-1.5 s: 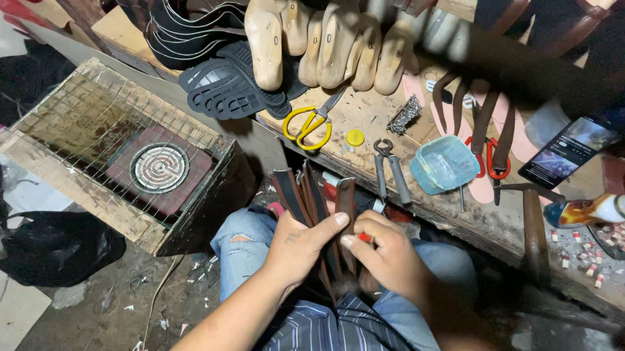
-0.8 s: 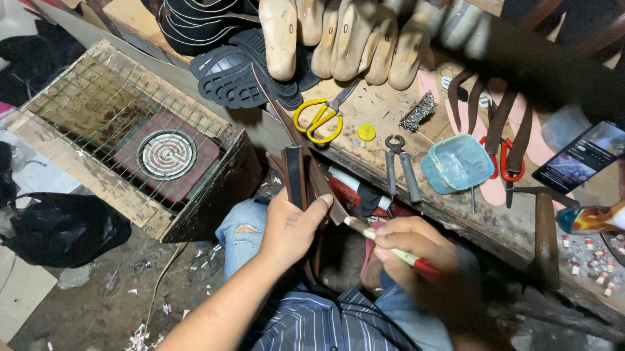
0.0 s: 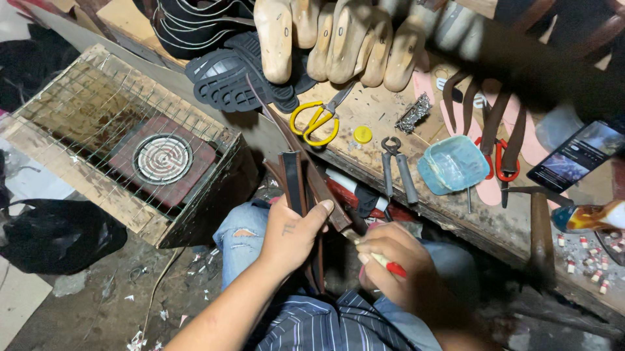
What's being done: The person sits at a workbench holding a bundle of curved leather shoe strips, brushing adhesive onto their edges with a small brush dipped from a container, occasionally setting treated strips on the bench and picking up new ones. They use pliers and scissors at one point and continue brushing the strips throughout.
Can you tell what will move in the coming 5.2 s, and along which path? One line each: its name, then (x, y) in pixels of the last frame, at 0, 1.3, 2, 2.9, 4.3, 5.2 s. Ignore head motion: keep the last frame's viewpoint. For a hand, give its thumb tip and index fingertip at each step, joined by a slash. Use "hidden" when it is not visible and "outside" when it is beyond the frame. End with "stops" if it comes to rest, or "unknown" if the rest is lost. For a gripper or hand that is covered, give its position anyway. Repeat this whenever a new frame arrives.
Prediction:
bundle of brown leather strips: (298, 198) (299, 216) (315, 240) (320, 220) (347, 241) (285, 196)
small brush with red-tipped cream handle: (376, 255) (479, 77) (465, 167) (433, 225) (422, 205) (393, 249)
curved brown leather strip: (301, 151) (438, 93) stops
curved brown leather strip: hidden hidden hidden (353, 234) (381, 220) (272, 167)
left hand: (327, 204)/(324, 202) (313, 217)/(317, 216) (316, 209)/(330, 223) (349, 231)/(363, 227) (362, 264)/(361, 254) (312, 191)/(313, 204)
right hand: (368, 261)/(367, 250) (460, 71)/(469, 84) (453, 170)/(460, 161) (415, 231)/(427, 217) (397, 204)/(388, 202) (375, 248)/(378, 240)

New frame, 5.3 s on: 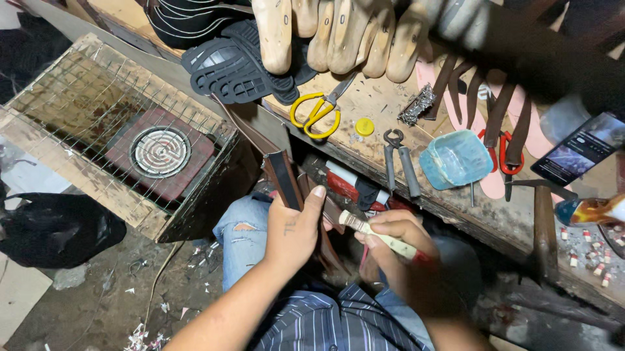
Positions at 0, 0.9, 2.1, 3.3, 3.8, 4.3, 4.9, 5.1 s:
bundle of brown leather strips: (288, 192) (317, 210) (291, 212) (328, 215) (320, 214) (314, 208) (313, 210) (336, 225)
small brush with red-tipped cream handle: (386, 239) (407, 197) (496, 72) (409, 230) (419, 216) (408, 224) (367, 244) (404, 217)
curved brown leather strip: (273, 156) (351, 160) (433, 76) stops
curved brown leather strip: hidden hidden hidden (348, 253) (335, 246) (332, 244) (343, 236) (380, 210)
left hand: (319, 188)/(321, 202) (343, 216)/(340, 212) (301, 209)/(314, 204) (359, 240)/(357, 223) (343, 237)/(351, 225) (339, 231)/(349, 218) (350, 227)/(350, 223) (359, 252)/(359, 242)
right hand: (376, 237)/(379, 231) (382, 203)/(380, 186) (468, 76)/(477, 94) (400, 235)/(392, 228) (406, 224)/(403, 208) (395, 232)/(394, 226) (361, 250)/(360, 244) (380, 224)/(375, 227)

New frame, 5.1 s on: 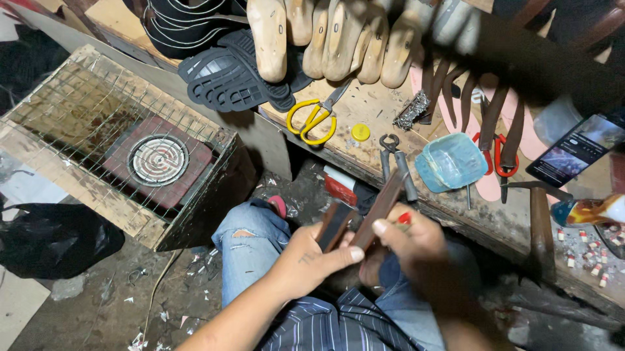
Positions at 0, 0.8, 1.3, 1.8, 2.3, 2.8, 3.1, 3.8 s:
bundle of brown leather strips: (334, 230) (298, 192) (299, 194) (300, 193) (326, 235) (278, 232) (262, 236) (274, 231)
small brush with red-tipped cream handle: (401, 221) (374, 258) (402, 253) (375, 265) (371, 257) (391, 207) (411, 137) (469, 119)
curved brown leather strip: (377, 214) (282, 164) (282, 161) (289, 171) (355, 186) (366, 162) (388, 113) (381, 68)
left hand: (357, 257)/(357, 247) (322, 198)/(318, 198) (323, 200)/(321, 203) (323, 202)/(319, 201) (348, 253)/(351, 238) (289, 228)/(294, 217) (268, 219)/(277, 213) (285, 224)/(288, 221)
right hand: (378, 228)/(373, 231) (365, 268)/(366, 257) (387, 252)/(391, 246) (362, 272)/(363, 261) (356, 260)/(352, 251) (374, 213)/(372, 199) (390, 144)/(392, 137) (453, 121)/(453, 112)

